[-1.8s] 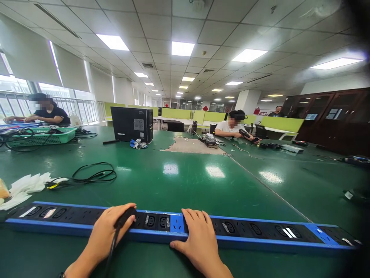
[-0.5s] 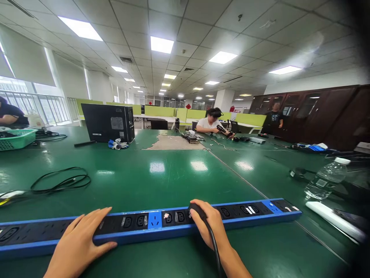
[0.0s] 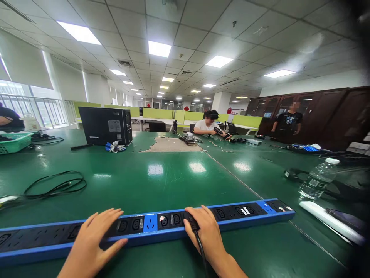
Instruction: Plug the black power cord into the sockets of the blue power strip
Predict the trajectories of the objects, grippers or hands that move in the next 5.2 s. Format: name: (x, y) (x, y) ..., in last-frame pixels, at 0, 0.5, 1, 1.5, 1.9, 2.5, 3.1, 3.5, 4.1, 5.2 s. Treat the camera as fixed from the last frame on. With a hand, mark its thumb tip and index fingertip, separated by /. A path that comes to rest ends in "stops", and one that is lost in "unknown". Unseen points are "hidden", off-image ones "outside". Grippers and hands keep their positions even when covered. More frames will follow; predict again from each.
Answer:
black power cord with plug: (190, 219) (193, 220) (151, 222) (158, 215) (199, 214) (192, 219) (99, 216) (100, 231) (102, 230) (154, 219)
left hand: (124, 239)/(124, 214) (189, 216)/(196, 208) (155, 225)/(159, 211) (140, 237)/(145, 208) (144, 238)/(146, 208) (182, 229)/(187, 208) (111, 215)/(111, 199) (110, 230)/(115, 215) (98, 238)/(97, 207) (111, 236)/(109, 215)
right hand: (188, 221)/(185, 211) (192, 228)/(193, 207) (183, 234)/(193, 206) (157, 216)/(157, 206) (197, 215)/(196, 208) (188, 226)/(193, 206) (181, 231)/(193, 206) (178, 231)/(187, 209) (96, 247)/(102, 219) (150, 224)/(150, 213)

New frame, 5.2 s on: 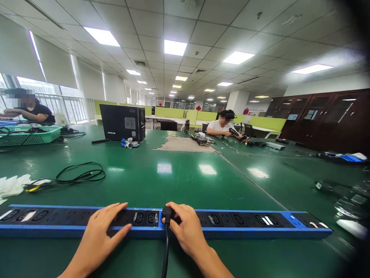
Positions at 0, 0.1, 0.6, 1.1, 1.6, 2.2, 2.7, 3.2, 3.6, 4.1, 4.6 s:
black power cord with plug: (168, 214) (168, 212) (170, 211) (167, 216) (166, 217) (166, 218) (164, 221) stops
left hand: (129, 225)/(127, 205) (136, 222)/(136, 206) (160, 211)/(163, 209) (158, 212)/(163, 210) (156, 209)/(157, 208) (156, 207)/(150, 215) (145, 201)/(140, 198) (145, 202)/(141, 198) (148, 205)/(143, 201) stops
right hand: (166, 218)/(165, 208) (165, 218)/(165, 207) (168, 214)/(167, 208) (166, 225)/(165, 213) (155, 223)/(165, 202) (156, 217)/(168, 214) (161, 230)/(171, 203) (204, 216)/(207, 208) (208, 215)/(208, 215) stops

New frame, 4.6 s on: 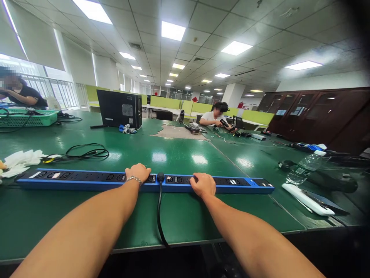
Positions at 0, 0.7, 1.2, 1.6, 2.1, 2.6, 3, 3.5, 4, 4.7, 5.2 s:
left hand: (148, 171)/(143, 170) (148, 171)/(143, 169) (149, 171)/(146, 173) (149, 179)/(150, 175) (148, 180)/(150, 175) (148, 181)/(150, 176) (148, 181)/(149, 176) (146, 199)/(147, 180) (148, 213)/(148, 193) (148, 220)/(147, 205) (148, 220)/(147, 205)
right hand: (193, 177)/(192, 179) (193, 177)/(192, 178) (193, 177)/(191, 176) (195, 177)/(193, 176) (194, 178)/(193, 176) (195, 178)/(193, 177) (194, 180)/(192, 177) (192, 198)/(192, 184) (191, 203)/(191, 189) (189, 210)/(189, 203) (189, 211)/(189, 204)

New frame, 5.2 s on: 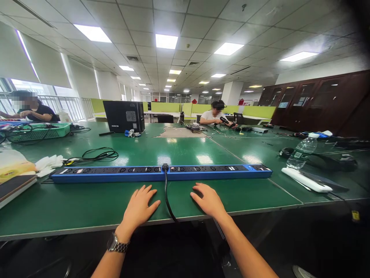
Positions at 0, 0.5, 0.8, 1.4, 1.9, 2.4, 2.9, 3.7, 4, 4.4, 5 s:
black power cord with plug: (165, 168) (165, 168) (165, 168) (165, 168) (165, 167) (138, 160) (139, 165) (137, 168) stops
right hand: (193, 193)/(192, 188) (193, 193)/(193, 189) (193, 193)/(193, 188) (193, 192)/(192, 186) (184, 164)/(184, 159) (181, 168)/(182, 165) stops

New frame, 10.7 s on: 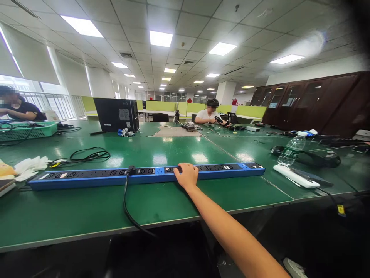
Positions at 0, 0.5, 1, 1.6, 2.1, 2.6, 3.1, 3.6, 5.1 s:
black power cord with plug: (131, 170) (131, 170) (130, 161) (159, 170) (173, 162) (189, 165) (191, 165) (192, 167) (187, 173)
right hand: (175, 168)/(177, 166) (176, 168)/(177, 166) (176, 168)/(176, 166) (174, 169)/(175, 166) (170, 161)/(171, 157) (186, 165)/(184, 162) (187, 164)/(187, 163) (189, 166)/(188, 165) (184, 175)/(184, 173)

